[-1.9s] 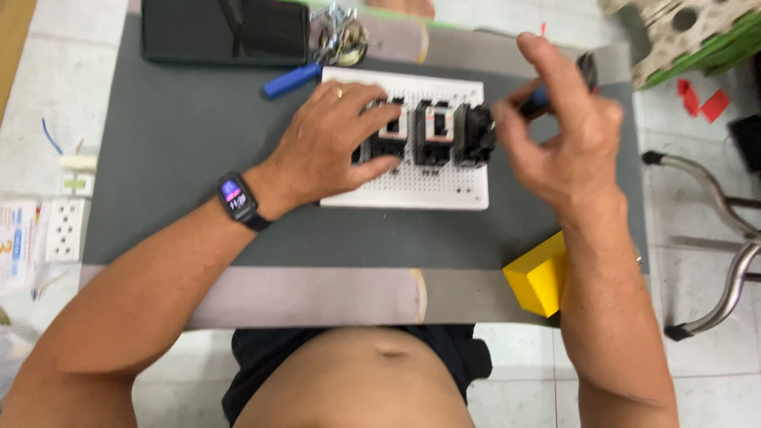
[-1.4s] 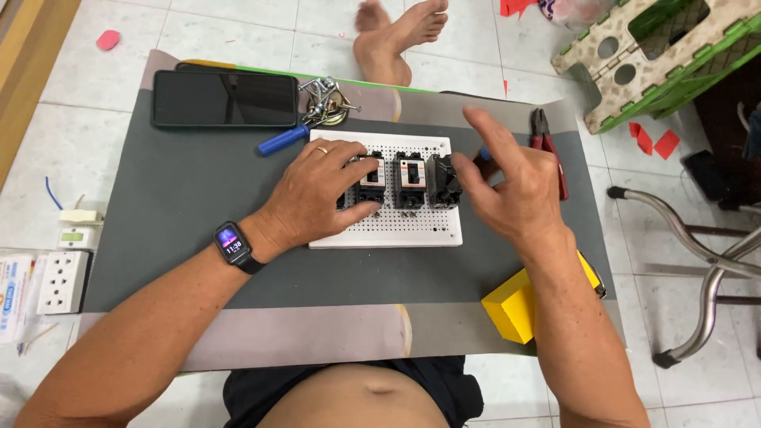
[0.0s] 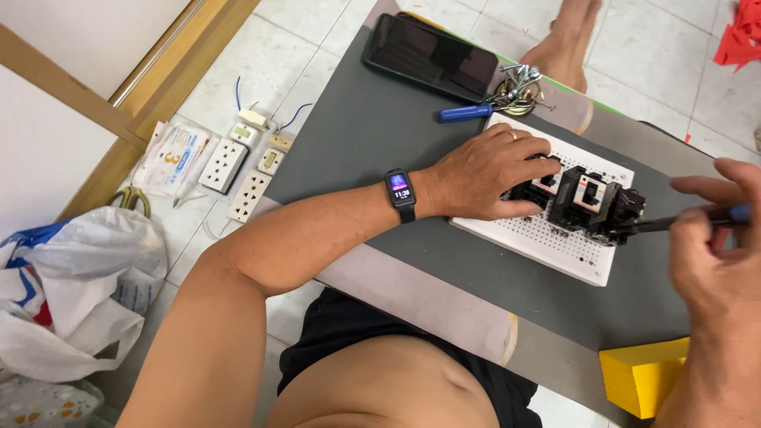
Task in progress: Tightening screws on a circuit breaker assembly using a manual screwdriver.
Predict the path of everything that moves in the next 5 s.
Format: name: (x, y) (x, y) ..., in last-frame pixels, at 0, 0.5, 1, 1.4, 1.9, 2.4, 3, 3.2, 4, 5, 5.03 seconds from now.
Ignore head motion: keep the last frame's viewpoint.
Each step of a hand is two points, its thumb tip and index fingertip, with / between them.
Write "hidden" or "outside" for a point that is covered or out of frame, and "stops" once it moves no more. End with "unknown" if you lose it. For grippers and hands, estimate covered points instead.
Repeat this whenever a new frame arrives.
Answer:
black and blue screwdriver: (696, 219) (678, 222) (700, 230) (708, 227) (716, 217) (707, 223) (702, 204) (680, 199) (705, 217) stops
left hand: (529, 205)/(555, 168) (532, 213)/(557, 174) (534, 216)/(555, 175) (541, 216)/(561, 172) (538, 212)/(565, 176) (532, 211)/(561, 175) (539, 217)/(561, 178) (537, 217)/(559, 177) (537, 217)/(559, 175) (533, 210)/(555, 176) (533, 210)/(556, 176)
right hand: (697, 224)/(723, 166) (651, 208)/(693, 172) (693, 212)/(712, 188) (714, 215)/(733, 168) (702, 211)/(728, 172) (687, 192)/(734, 185) (696, 192)/(707, 170) (659, 182)/(680, 147) (698, 197)/(690, 167) (680, 182)/(711, 155) (687, 186)/(711, 157)

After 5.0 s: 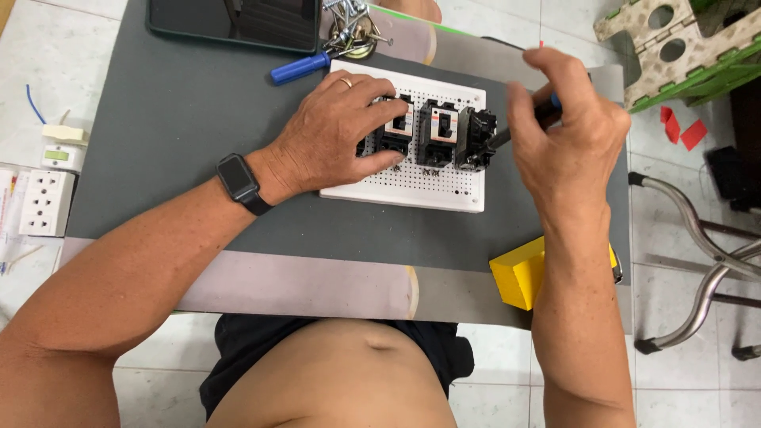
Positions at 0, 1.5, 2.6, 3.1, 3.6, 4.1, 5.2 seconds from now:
black and blue screwdriver: (535, 117) (531, 117) (543, 117) (552, 125) (541, 137) (534, 127) (539, 118)
right hand: (520, 87)/(530, 51) (523, 114)/(525, 56) (521, 103)/(554, 34) (539, 107)/(555, 46) (519, 106)/(547, 57) (511, 120)/(541, 55) (530, 111)/(543, 58)

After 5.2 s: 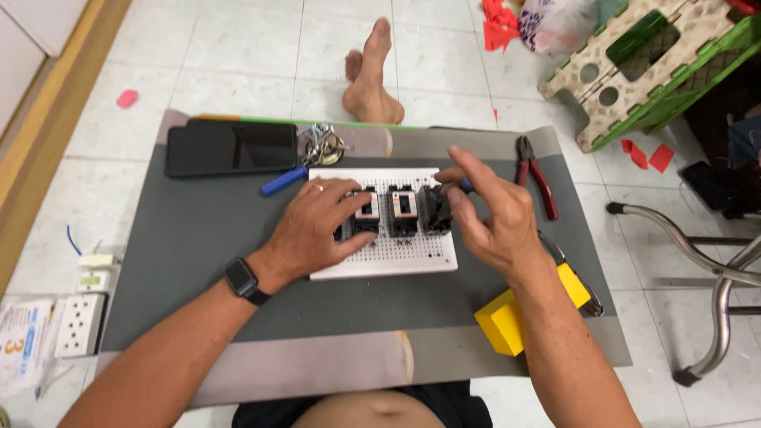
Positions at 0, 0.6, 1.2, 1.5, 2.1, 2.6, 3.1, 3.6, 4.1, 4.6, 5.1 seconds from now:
black and blue screwdriver: (460, 190) (458, 188) (443, 189) (444, 185) (451, 189) (446, 192) (456, 195) (459, 194) (458, 191) (465, 191) (465, 191)
right hand: (454, 186)/(448, 150) (441, 182)/(451, 154) (437, 190)/(440, 161) (438, 189)/(439, 158) (441, 191)/(443, 162) (437, 191)/(440, 161) (436, 189)/(445, 167) (454, 185)/(444, 156) (438, 186)/(441, 157) (451, 181)/(451, 155) (452, 184)/(448, 159)

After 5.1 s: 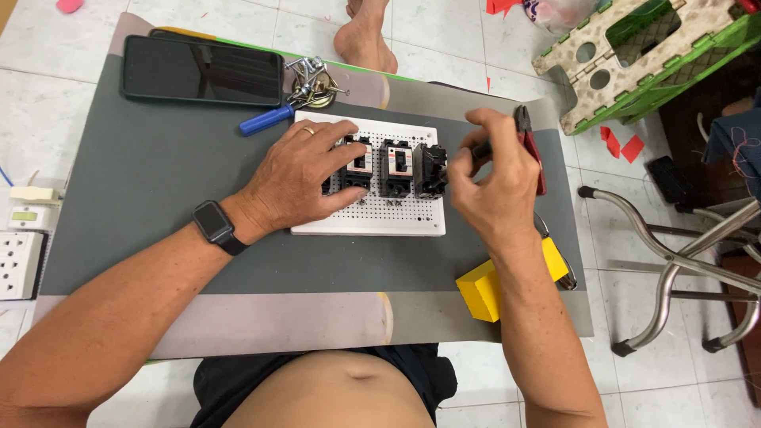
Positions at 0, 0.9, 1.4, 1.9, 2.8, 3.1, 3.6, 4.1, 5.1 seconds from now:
right hand: (463, 145)/(467, 115) (474, 127)/(489, 100) (489, 136)/(486, 102) (493, 141)/(497, 92) (460, 136)/(453, 114) (466, 127)/(464, 116) (456, 135)/(460, 122) (465, 136)/(459, 101) (466, 156)/(447, 121)

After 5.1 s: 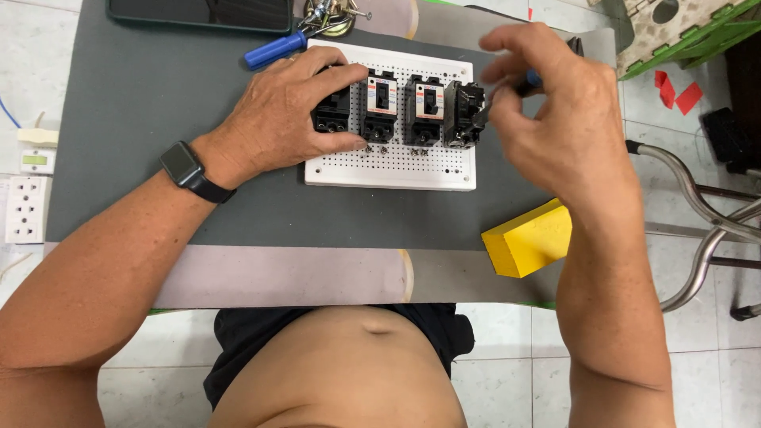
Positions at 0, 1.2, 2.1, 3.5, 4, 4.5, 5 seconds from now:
black and blue screwdriver: (518, 88) (525, 90) (508, 99) (511, 93) (501, 98) (511, 91) (511, 89)
right hand: (510, 95)/(491, 44) (495, 76)/(514, 17) (496, 90)/(485, 40) (508, 106)/(498, 30) (485, 76)/(480, 43) (491, 78)/(501, 37) (498, 95)/(492, 31)

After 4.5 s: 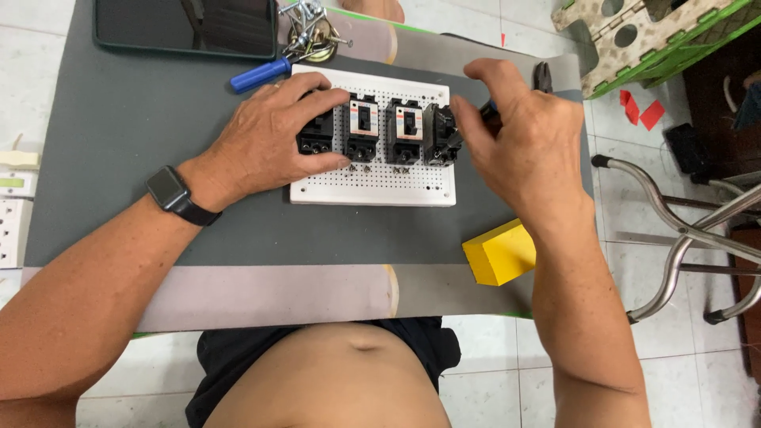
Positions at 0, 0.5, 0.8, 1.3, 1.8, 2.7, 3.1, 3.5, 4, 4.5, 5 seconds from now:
black and blue screwdriver: (485, 114) (486, 112) (492, 109) (485, 121) (499, 123) (492, 114) (487, 118) (489, 118) (493, 123) stops
right hand: (467, 102)/(474, 67) (474, 117)/(466, 61) (476, 102)/(477, 68) (477, 127)/(462, 80) (476, 117)/(482, 87) (478, 117)/(479, 62) (480, 124)/(474, 59) (480, 126)/(474, 63) (477, 121)/(478, 74) (476, 109)/(486, 74) (475, 115)/(483, 70)

